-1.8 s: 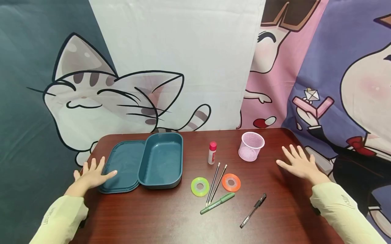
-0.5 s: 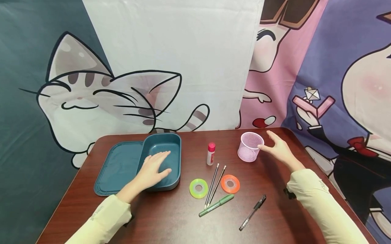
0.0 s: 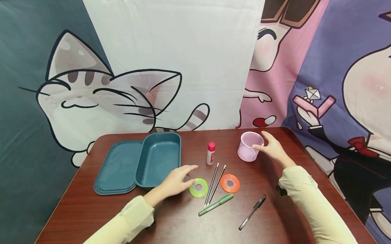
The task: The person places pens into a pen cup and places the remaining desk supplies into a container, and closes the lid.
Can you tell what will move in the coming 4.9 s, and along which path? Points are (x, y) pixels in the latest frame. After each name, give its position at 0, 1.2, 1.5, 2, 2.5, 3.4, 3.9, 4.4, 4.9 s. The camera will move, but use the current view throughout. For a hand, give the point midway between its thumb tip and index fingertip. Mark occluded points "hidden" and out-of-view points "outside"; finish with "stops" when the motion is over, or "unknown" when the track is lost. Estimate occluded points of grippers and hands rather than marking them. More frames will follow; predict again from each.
green pen: (216, 205) (216, 205) (216, 205) (216, 205) (217, 208) (236, 163) (241, 139) (245, 137) (247, 142)
left hand: (196, 175) (227, 195) (231, 197) (231, 199) (229, 197) (234, 146) (230, 127) (235, 127) (238, 133)
right hand: (258, 139) (256, 142) (256, 143) (256, 144) (256, 145) (257, 146) (260, 146) stops

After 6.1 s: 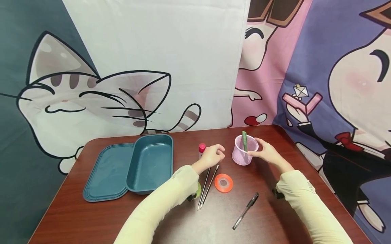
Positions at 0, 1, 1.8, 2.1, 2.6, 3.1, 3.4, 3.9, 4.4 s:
black and white pencil: (205, 186) (205, 186) (205, 190) (207, 189) (216, 183) (222, 165) (225, 149) (225, 130) (229, 131)
left hand: (223, 154) (210, 172) (211, 175) (214, 173) (222, 164) (225, 147) (224, 133) (218, 118) (221, 121)

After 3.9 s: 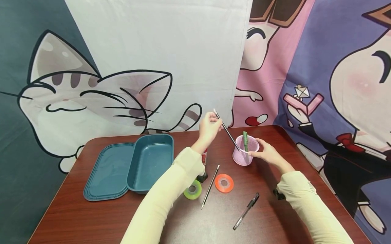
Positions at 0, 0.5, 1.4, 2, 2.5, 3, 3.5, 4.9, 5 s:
black and white pencil: (227, 130) (231, 131) (236, 142) (239, 145) (243, 141) stops
left hand: (219, 118) (222, 121) (229, 132) (234, 137) (233, 138) (226, 148) (223, 159) (217, 172) (217, 172)

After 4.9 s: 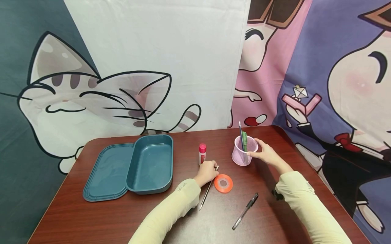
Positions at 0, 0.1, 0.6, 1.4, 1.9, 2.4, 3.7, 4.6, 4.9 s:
black and white pencil: (209, 188) (209, 188) (213, 184) (226, 166) (228, 151) (230, 140) (232, 134) (237, 142) (239, 144)
left hand: (216, 172) (216, 172) (220, 167) (230, 146) (229, 131) (226, 122) (223, 122) (233, 128) (236, 131)

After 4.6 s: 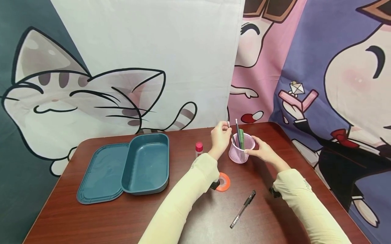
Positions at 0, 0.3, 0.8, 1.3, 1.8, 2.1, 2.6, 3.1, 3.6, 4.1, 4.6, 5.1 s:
left hand: (229, 126) (232, 129) (231, 130) (227, 133) (229, 142) (231, 151) (238, 165) (249, 181) (254, 192) stops

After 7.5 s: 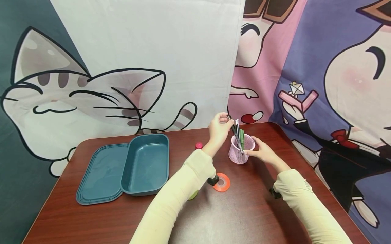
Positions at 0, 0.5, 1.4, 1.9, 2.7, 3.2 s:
black gel pen: (236, 136) (234, 132) (235, 141) (237, 143) stops
left hand: (231, 118) (228, 118) (231, 127) (235, 130) (234, 133) (232, 130)

